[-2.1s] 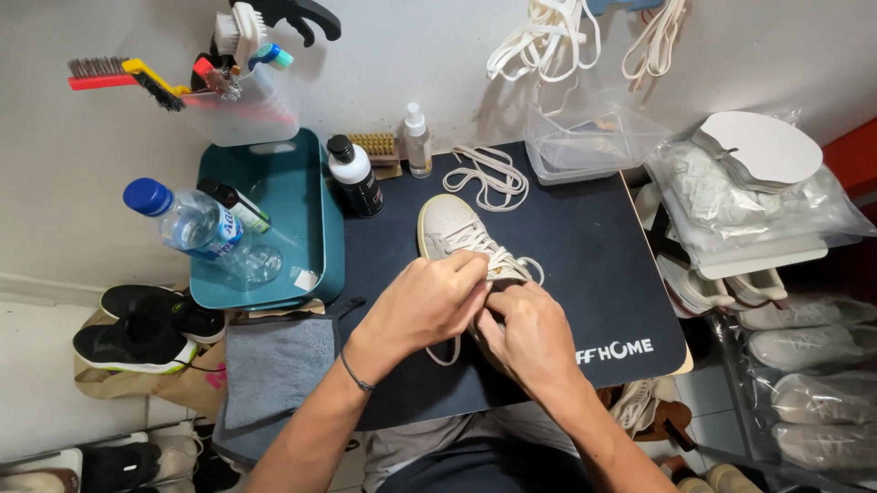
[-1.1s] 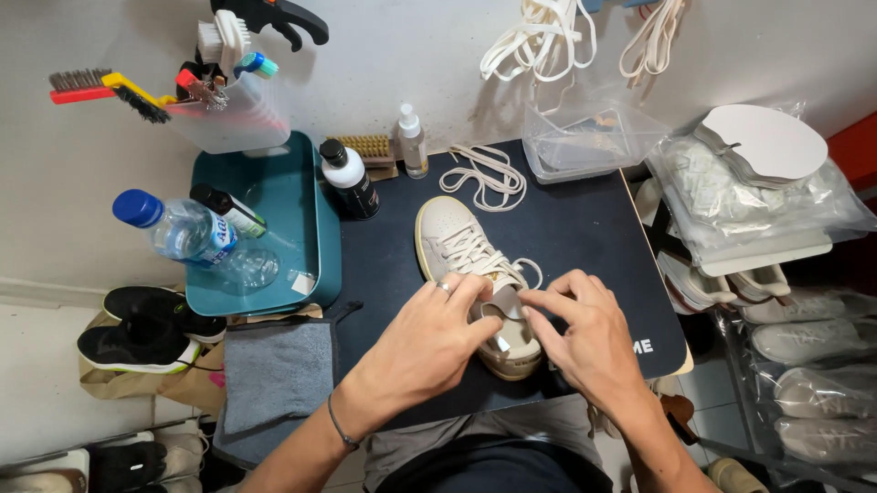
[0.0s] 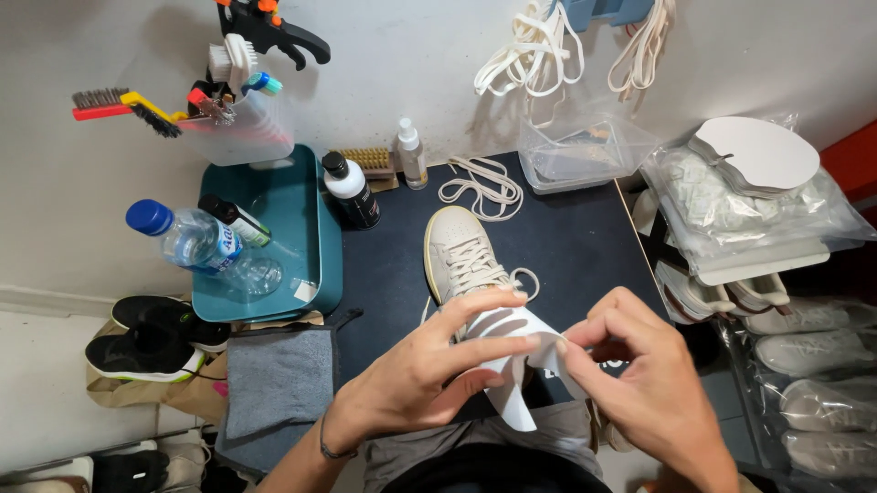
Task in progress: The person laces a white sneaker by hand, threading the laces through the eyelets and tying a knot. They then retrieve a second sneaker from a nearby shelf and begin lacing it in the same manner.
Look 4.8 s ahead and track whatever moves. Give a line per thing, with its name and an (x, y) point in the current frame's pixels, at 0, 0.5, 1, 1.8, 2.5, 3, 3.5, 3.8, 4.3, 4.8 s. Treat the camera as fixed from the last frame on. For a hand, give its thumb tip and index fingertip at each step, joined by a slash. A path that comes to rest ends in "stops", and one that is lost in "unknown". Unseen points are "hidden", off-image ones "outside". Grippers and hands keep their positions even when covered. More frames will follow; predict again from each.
cream sneaker with laces: (470, 278) (470, 278) (470, 278) (470, 278) (473, 306) (472, 297) (477, 293) (482, 298) (491, 306) (498, 309)
white cardboard shoe insert: (513, 356) (531, 297) (489, 283) (475, 296) (550, 335) (527, 342) (525, 337) (531, 331) (535, 323) (546, 309)
left hand: (497, 365)/(533, 343) (461, 311)/(474, 200) (460, 316)/(476, 224) (402, 248)/(472, 247) (487, 328)/(489, 280) (489, 349)/(501, 299) (482, 302)/(478, 302) (504, 322)/(502, 314) (447, 259)/(450, 240) (442, 268)/(448, 260)
right hand: (564, 345)/(565, 357) (583, 275)/(581, 272) (487, 349)/(536, 251) (467, 336)/(514, 279) (559, 368)/(582, 310) (534, 372)/(546, 316) (526, 366)/(551, 321) (507, 338)/(545, 309) (524, 340)/(538, 306) (550, 325)/(558, 324)

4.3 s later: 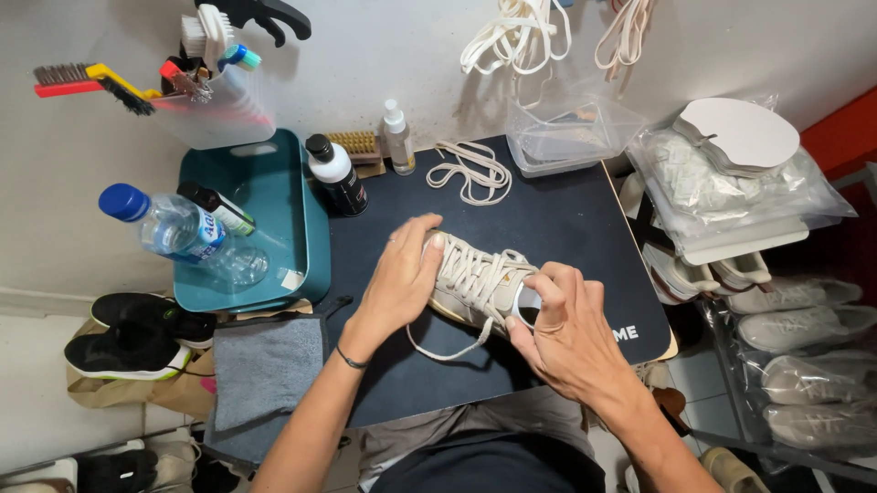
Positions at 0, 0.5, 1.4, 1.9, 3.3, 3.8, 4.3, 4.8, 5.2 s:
cream sneaker with laces: (482, 285) (489, 287) (470, 285) (463, 284) (466, 288) (496, 289) (488, 291) stops
white cardboard shoe insert: (526, 301) (537, 287) hidden hidden hidden hidden hidden hidden hidden
left hand: (437, 239)/(440, 222) (433, 250)/(438, 242) (397, 243)/(402, 253) (411, 244)/(408, 252) (531, 301)/(513, 313) (531, 303)/(501, 301) (518, 293)/(506, 307) (517, 299)/(498, 311) (518, 294)/(499, 311)
right hand: (516, 319)/(529, 284) (541, 302)/(549, 301) (513, 291)/(498, 306) (500, 286)/(492, 309) (512, 304)/(503, 307) (534, 289)/(537, 286) (526, 281)/(528, 282) (527, 279)/(530, 279) (529, 322)/(531, 331)

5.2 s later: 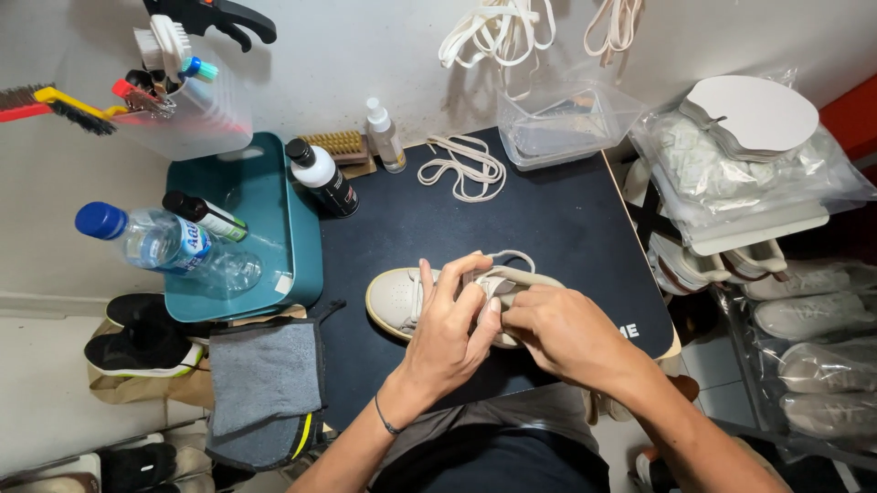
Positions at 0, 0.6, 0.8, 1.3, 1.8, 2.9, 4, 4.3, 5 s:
cream sneaker with laces: (466, 301) (459, 298) (460, 298) (468, 295) (464, 277) (450, 273) stops
left hand: (498, 301)/(479, 318) (498, 299)/(483, 311) (497, 301)/(482, 313) (518, 334)/(507, 332) (491, 316)/(498, 311) (418, 330)/(412, 311) (440, 305)/(438, 306) (454, 324)/(450, 325) (440, 332)/(429, 333)
right hand: (515, 326)/(517, 335) (512, 333)/(520, 345) (505, 350)/(514, 343) (527, 295)/(518, 261) (510, 278)/(529, 275) (503, 297)/(512, 266) (489, 304)/(478, 299) (495, 328)/(485, 328) (478, 322)/(493, 335)

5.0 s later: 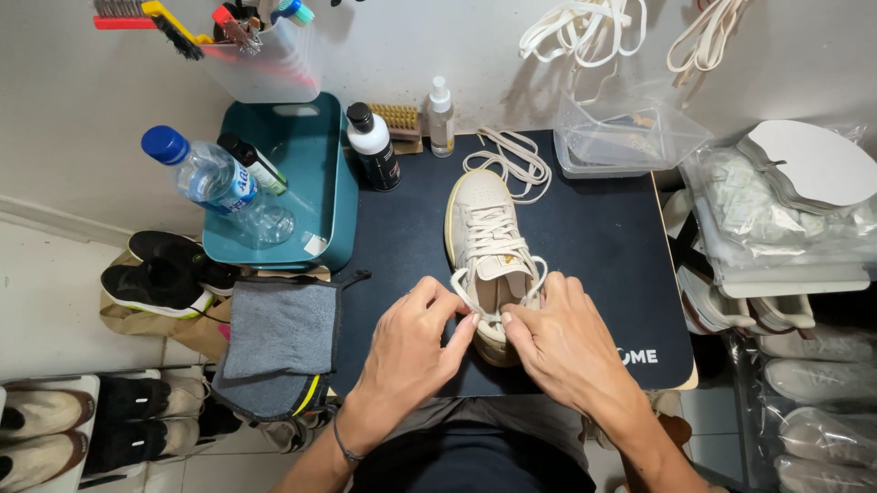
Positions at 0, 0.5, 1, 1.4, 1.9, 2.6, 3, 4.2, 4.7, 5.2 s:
left hand: (473, 317)/(461, 316) (518, 357)/(500, 334) (527, 369)/(481, 330) (524, 345)/(499, 329) (532, 359)/(513, 330) (510, 358)/(489, 327) (511, 365)/(483, 330) (481, 319)/(487, 313) (495, 335)/(482, 323) (497, 364)/(486, 330)
right hand: (510, 315)/(520, 333) (570, 313)/(530, 284) (554, 306)/(536, 312) (568, 294)/(546, 294) (590, 275)/(567, 255) (534, 312)/(534, 292) (501, 329)/(523, 350) (513, 318)/(505, 303) (525, 313)/(524, 290) (475, 371)/(524, 339)

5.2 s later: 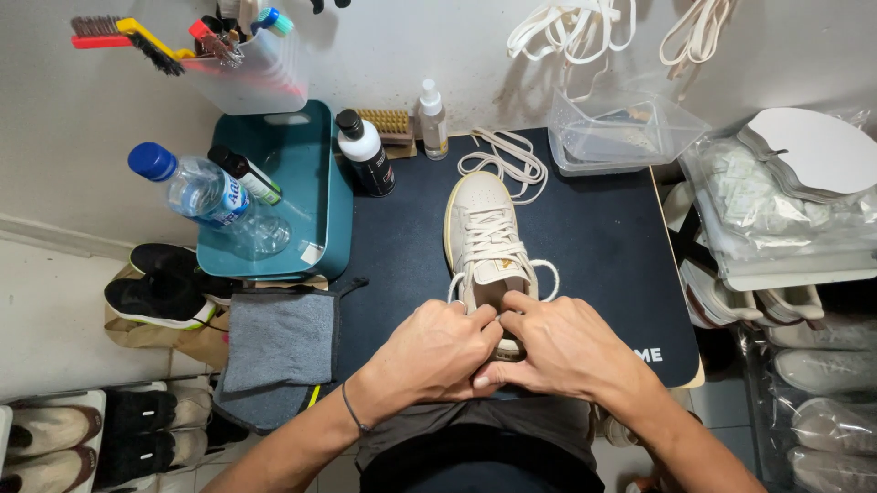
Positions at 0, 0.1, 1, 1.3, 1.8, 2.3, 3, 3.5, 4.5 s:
left hand: (495, 372)/(483, 338) (502, 366)/(484, 333) (494, 300)/(472, 308) (483, 277)/(478, 297) (481, 282)/(468, 250) (465, 300)/(461, 207) (468, 288)/(451, 223) (469, 293)/(448, 235) (475, 306)/(444, 236)
right hand: (472, 381)/(522, 345) (488, 374)/(515, 341) (516, 323)/(503, 310) (532, 322)/(521, 308) (520, 291)/(524, 230) (512, 296)/(525, 227) (433, 359)/(482, 313) (438, 374)/(491, 326) (463, 355)/(484, 314)

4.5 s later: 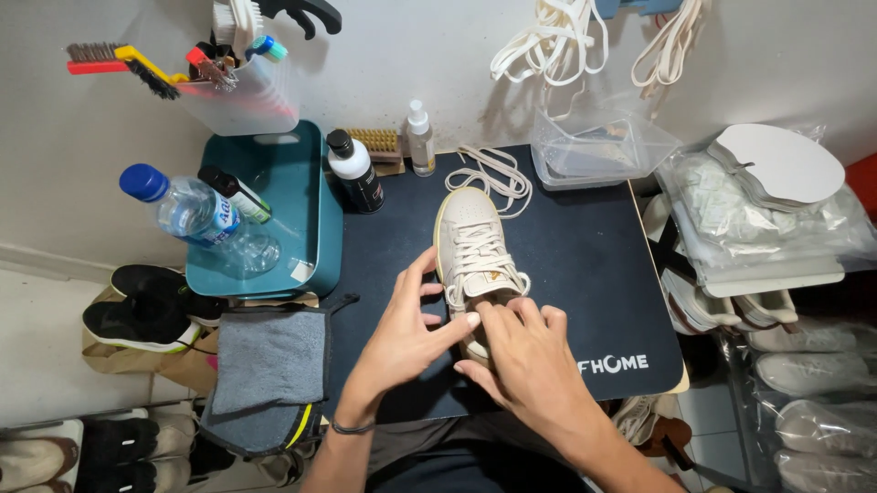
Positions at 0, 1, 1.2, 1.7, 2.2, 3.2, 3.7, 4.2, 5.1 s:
cream sneaker with laces: (480, 274) (538, 288) (546, 270) (548, 268) (548, 268) (548, 268) (548, 268) (548, 268) (558, 270)
cream sneaker without laces: hidden hidden hidden hidden hidden (679, 341) (713, 421) (779, 383) (454, 322)
left hand: (472, 315)/(440, 248) (474, 246)/(459, 236) (527, 286)/(481, 237) (575, 326)/(557, 303) (735, 390)/(743, 347) (731, 375)/(742, 355) (735, 399)/(755, 363) (767, 436)/(736, 335) (421, 332)/(461, 300)
right hand: (460, 365)/(481, 324) (623, 349)/(627, 258) (663, 305)/(671, 236) (804, 356)/(759, 369) (670, 354)/(670, 350) (653, 348)/(664, 353) (687, 460)/(701, 473) (743, 492)/outside (601, 319)/(661, 229)

